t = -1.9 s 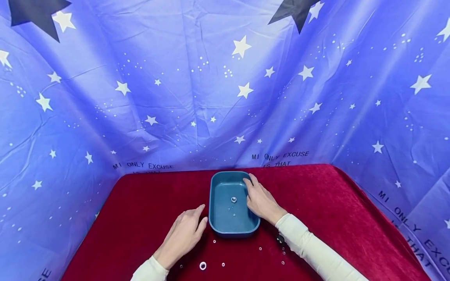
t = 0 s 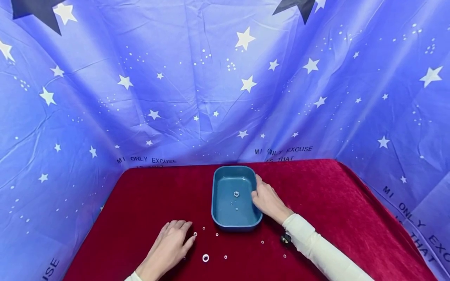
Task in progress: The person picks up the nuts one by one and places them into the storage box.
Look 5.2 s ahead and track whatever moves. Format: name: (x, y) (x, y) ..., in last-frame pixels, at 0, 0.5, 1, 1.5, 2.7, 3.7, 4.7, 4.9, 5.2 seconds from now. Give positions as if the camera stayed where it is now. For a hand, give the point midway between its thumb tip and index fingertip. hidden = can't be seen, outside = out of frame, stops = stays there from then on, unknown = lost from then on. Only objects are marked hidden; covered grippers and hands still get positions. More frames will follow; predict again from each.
left hand: (197, 232) (197, 240) (194, 250) (192, 248) (196, 238) (204, 224) (219, 209) (221, 208) (225, 205)

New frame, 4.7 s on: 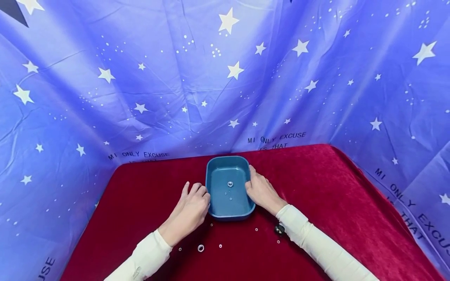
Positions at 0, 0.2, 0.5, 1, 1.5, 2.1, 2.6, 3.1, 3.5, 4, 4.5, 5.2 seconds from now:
left hand: (211, 202) (214, 200) (217, 198) (221, 195) (223, 197) (223, 196) (224, 194) (226, 191) (223, 190) (220, 197) (215, 207) (208, 227)

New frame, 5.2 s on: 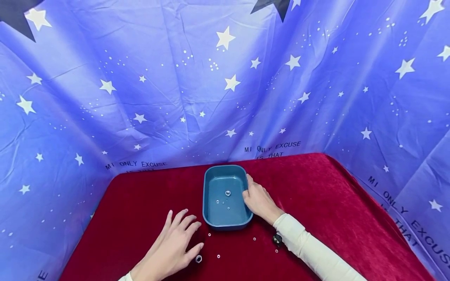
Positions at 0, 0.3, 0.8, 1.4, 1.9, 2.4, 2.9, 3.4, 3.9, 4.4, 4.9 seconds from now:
large silver nut: (198, 258) (198, 258) (198, 258) (198, 258) (199, 258) (199, 259) (198, 256) (197, 248) (200, 237) (202, 223) (205, 211)
left hand: (206, 235) (206, 246) (205, 259) (203, 264) (203, 261) (203, 259) (202, 258) (199, 251) (202, 236) (206, 224) (210, 212)

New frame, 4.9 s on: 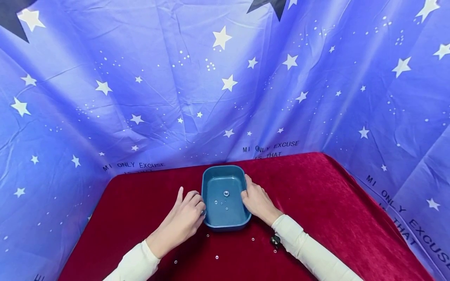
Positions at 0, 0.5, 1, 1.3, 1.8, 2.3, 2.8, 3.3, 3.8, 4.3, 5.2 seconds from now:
large silver nut: (203, 212) (208, 202) (213, 195) (216, 191) hidden hidden hidden (220, 194) stops
left hand: (208, 214) (213, 204) (219, 194) (221, 191) (223, 188) (224, 188) (224, 189) (220, 189) (213, 188) (211, 191) (210, 194)
right hand: (251, 182) (251, 182) (251, 182) (251, 182) (251, 182) (251, 182) (251, 182) (250, 182) (252, 181) (258, 184) (268, 204)

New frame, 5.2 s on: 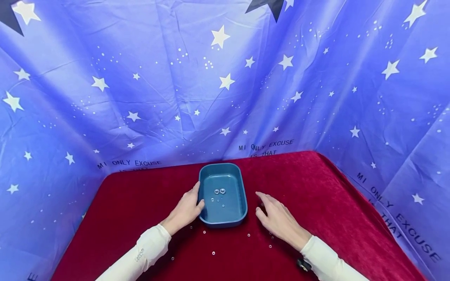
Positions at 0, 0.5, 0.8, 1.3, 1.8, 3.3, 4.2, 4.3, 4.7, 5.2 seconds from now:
right hand: (263, 201) (267, 210) (270, 216) (274, 224) (275, 232) (278, 242) (276, 237) (276, 236) (270, 231) (260, 222)

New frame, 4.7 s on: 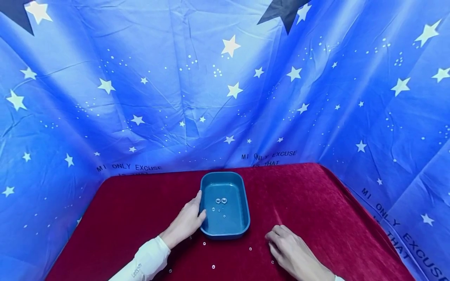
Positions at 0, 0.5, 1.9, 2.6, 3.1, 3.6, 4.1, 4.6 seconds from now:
right hand: (274, 244) (263, 235) (244, 215) (238, 212) (232, 212) (225, 214) (221, 216) (219, 217)

